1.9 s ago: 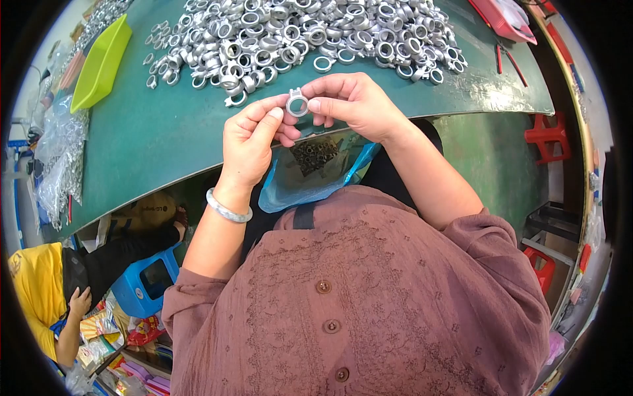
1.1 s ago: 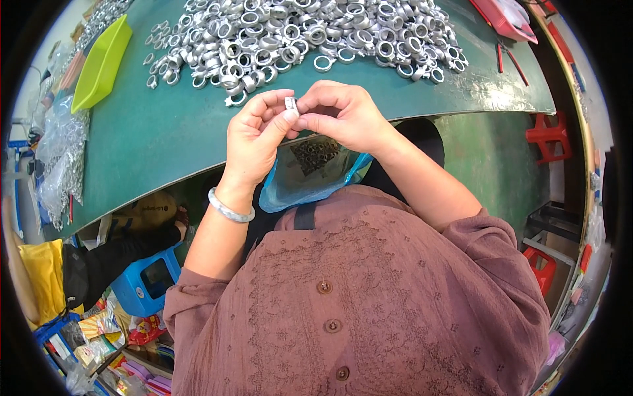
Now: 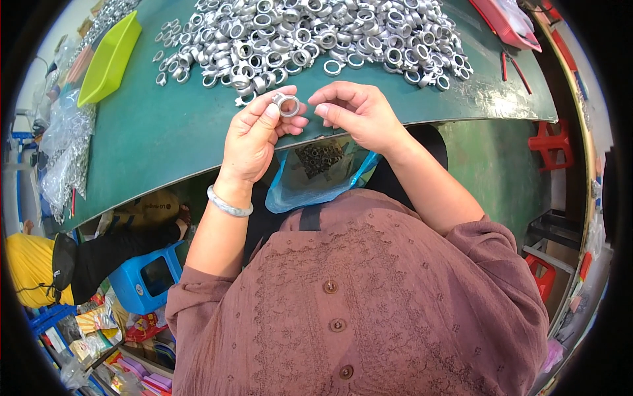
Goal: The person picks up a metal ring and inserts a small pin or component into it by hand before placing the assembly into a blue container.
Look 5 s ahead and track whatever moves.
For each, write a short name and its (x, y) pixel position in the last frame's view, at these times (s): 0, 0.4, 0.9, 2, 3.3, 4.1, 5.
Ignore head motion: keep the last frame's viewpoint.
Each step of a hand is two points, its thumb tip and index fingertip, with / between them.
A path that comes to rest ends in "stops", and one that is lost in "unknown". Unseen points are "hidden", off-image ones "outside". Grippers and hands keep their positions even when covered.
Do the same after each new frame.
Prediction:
silver metal ring with tab: (287, 105) (285, 105) (273, 106) hidden hidden hidden hidden
silver metal ring with tab: (332, 67) (332, 67) (332, 67) (332, 72) (314, 136) (318, 143) (317, 148)
left hand: (275, 104)/(292, 90) (271, 102)/(291, 89) (259, 98)/(284, 91) (310, 160)/(317, 142) (294, 139)/(307, 121) (309, 154)/(311, 132) (310, 158)/(311, 137)
right hand: (321, 109)/(312, 103) (322, 108)/(312, 104) (322, 109)/(312, 104) (335, 77)/(333, 72) (333, 134)/(326, 121) (334, 140)/(325, 127) (333, 142)/(323, 133)

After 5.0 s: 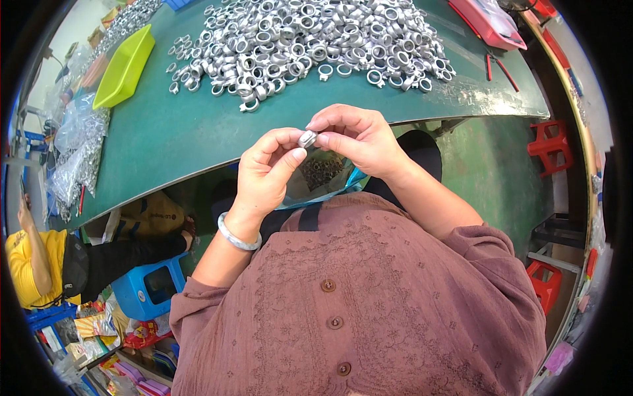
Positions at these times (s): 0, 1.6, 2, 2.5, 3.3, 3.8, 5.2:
silver metal ring with tab: (308, 140) (314, 151) (314, 152) (315, 152) (316, 150) (312, 147) (311, 147)
left hand: (303, 152)/(304, 134) (313, 166)/(309, 158) (311, 166)/(307, 160) (311, 167)/(310, 160) (315, 165)/(307, 161) (313, 162)/(307, 157) (316, 160)/(304, 148)
right hand: (323, 138)/(314, 129) (330, 143)/(320, 138) (331, 144)/(325, 142) (331, 146)/(325, 144) (329, 145)/(321, 140) (322, 156)/(312, 141) (321, 158)/(308, 127)

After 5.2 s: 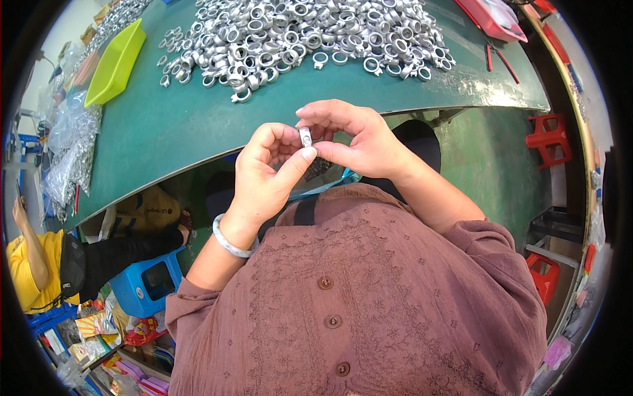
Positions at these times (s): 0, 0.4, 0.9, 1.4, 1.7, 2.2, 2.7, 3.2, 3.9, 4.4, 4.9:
silver metal ring with tab: (306, 138) (306, 139) (308, 141) (310, 147) (310, 148) (310, 147) (310, 147) (311, 146) (305, 144) (319, 142) (319, 142)
left hand: (311, 151)/(298, 138) (293, 140)/(291, 129) (293, 135)/(297, 133) (297, 138)/(299, 140) (297, 141)/(300, 142) (296, 144)/(301, 142) (298, 146)/(302, 140) (296, 144)/(299, 138) (297, 145)/(297, 137) (307, 141)/(304, 141) (303, 142)/(303, 141)
right hand: (317, 149)/(302, 117) (318, 142)/(305, 128) (317, 143)/(304, 133) (317, 151)/(306, 140) (317, 153)/(306, 141) (319, 152)/(304, 138) (321, 150)/(304, 135) (322, 143)/(305, 137) (319, 138)/(299, 137) (330, 139)/(312, 136) (328, 142)/(311, 136)

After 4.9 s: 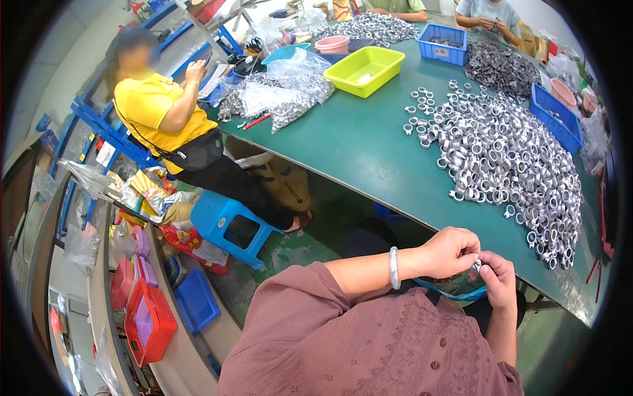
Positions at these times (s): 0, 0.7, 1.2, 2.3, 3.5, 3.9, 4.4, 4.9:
silver metal ring with tab: (478, 264) (479, 267) (477, 261) (474, 261) (478, 262) (491, 251) (496, 233) (485, 230)
left hand: (473, 258)/(472, 256) (476, 260)/(477, 256) (472, 250)/(476, 248) (472, 249)/(476, 250) (473, 252)/(477, 251) (463, 221)/(465, 220) (459, 220)/(463, 218) (476, 222)/(479, 233)
right hand: (481, 268)/(475, 257) (485, 269)/(478, 259) (484, 264)/(477, 251) (482, 264)/(475, 253) (488, 263)/(477, 251) (502, 249)/(488, 242) (506, 235)/(497, 225) (487, 242)/(499, 219)

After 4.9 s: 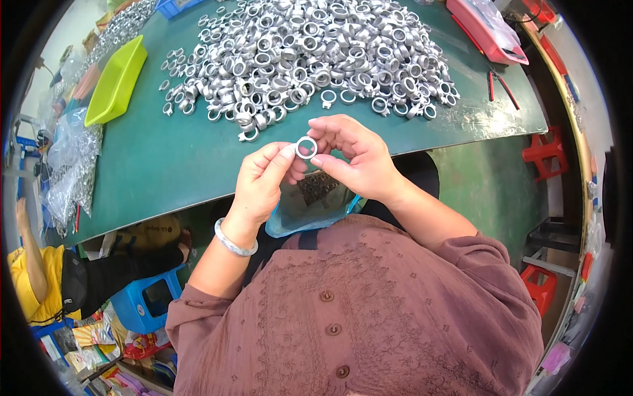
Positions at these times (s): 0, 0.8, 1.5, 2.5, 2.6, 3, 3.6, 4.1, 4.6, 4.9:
silver metal ring with tab: (306, 148) (314, 133) hidden hidden hidden hidden hidden hidden hidden hidden
silver metal ring with tab: hidden hidden hidden (282, 108) (272, 130) (277, 129) (225, 138) (217, 142) (206, 150) (206, 150)
left hand: (287, 148)/(303, 154) (279, 146)/(280, 147) (276, 148)/(278, 149) (278, 142)/(274, 126) (276, 141)/(272, 124) (284, 140)/(279, 127) (234, 145)/(228, 132) (227, 147)/(218, 136) (214, 152)/(206, 142) (212, 154)/(206, 143)
right hand: (318, 159)/(313, 125) (320, 142)/(312, 127) outside (298, 120)/(296, 112) (288, 141)/(284, 133) (296, 137)/(288, 126) (366, 213)/(360, 199) (382, 188)/(376, 165) (425, 249)/(421, 247) (410, 264)/(404, 260)

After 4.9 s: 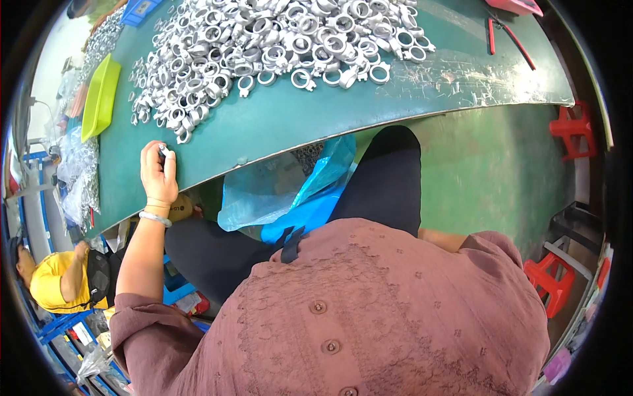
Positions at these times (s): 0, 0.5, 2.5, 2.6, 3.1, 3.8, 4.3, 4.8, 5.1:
silver metal ring with tab: (164, 151) (164, 146) (155, 163) (155, 165) (161, 163) (160, 163) (161, 164) (160, 164) (162, 156)
left hand: (170, 153)/(164, 145) (170, 150)/(164, 142) (159, 164)/(149, 162) (160, 164)/(150, 161) (167, 162)/(156, 159) (168, 162)/(155, 159) (168, 162)/(155, 159) (167, 162)/(155, 159) (170, 154)/(158, 150)
right hand: (409, 245)/(404, 240) (413, 232)/(404, 231) (505, 101)/(482, 97) (504, 101)/(482, 99) (506, 100)/(482, 113) (510, 107)/(486, 128) (512, 107)/(487, 129) (510, 102)/(480, 125) (506, 138)/(480, 146)

